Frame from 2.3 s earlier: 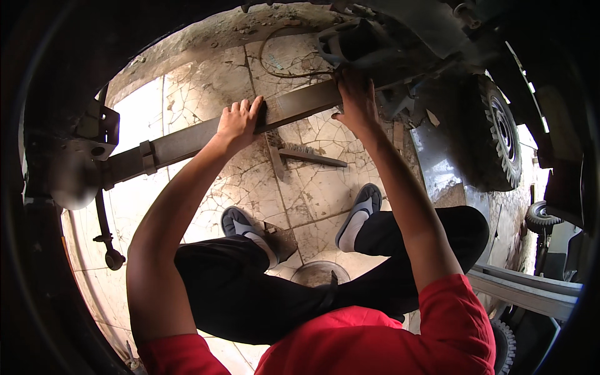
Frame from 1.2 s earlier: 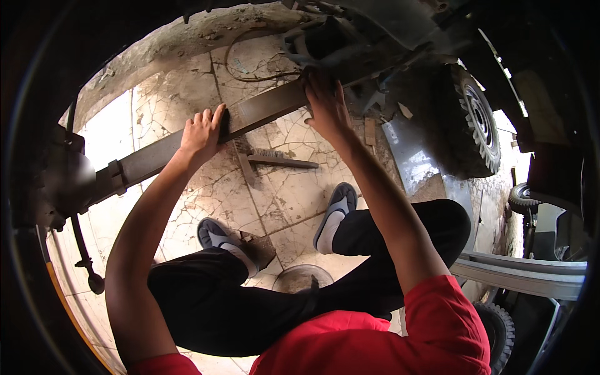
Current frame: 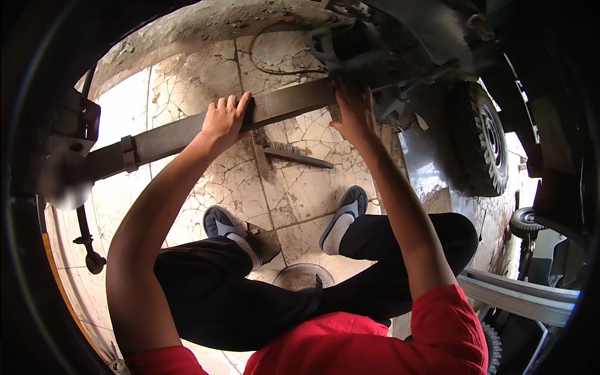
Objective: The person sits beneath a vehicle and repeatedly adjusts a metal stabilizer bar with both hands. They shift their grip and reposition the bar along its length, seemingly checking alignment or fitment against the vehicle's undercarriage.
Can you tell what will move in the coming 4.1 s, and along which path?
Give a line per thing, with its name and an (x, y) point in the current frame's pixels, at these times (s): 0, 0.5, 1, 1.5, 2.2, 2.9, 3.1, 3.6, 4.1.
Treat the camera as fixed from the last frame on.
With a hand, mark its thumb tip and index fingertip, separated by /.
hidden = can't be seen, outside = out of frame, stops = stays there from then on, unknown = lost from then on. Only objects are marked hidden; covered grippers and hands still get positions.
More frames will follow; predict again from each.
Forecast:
right hand: (332, 124)/(334, 80) (332, 125)/(333, 82) (327, 124)/(329, 81) (328, 120)/(331, 77) (332, 123)/(326, 83) (329, 113)/(323, 75) (331, 124)/(324, 82) (327, 118)/(328, 76) (328, 127)/(331, 84)

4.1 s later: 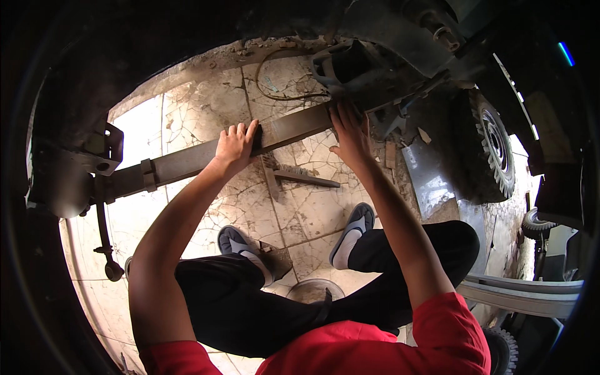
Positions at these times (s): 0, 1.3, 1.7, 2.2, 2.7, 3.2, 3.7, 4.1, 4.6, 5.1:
right hand: (333, 147)/(333, 107) (337, 143)/(336, 105) (337, 147)/(337, 109) (335, 147)/(336, 107) (331, 142)/(332, 101) (324, 140)/(329, 95) (319, 140)/(333, 101) (325, 152)/(335, 110) stops

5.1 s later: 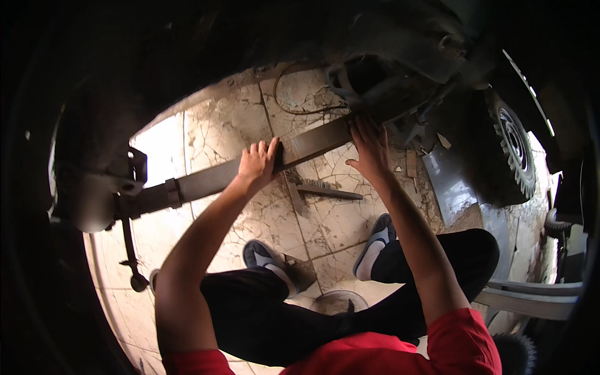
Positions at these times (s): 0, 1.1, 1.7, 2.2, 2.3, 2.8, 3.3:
right hand: (350, 163)/(353, 121) (354, 157)/(356, 117) (351, 154)/(352, 110) stops

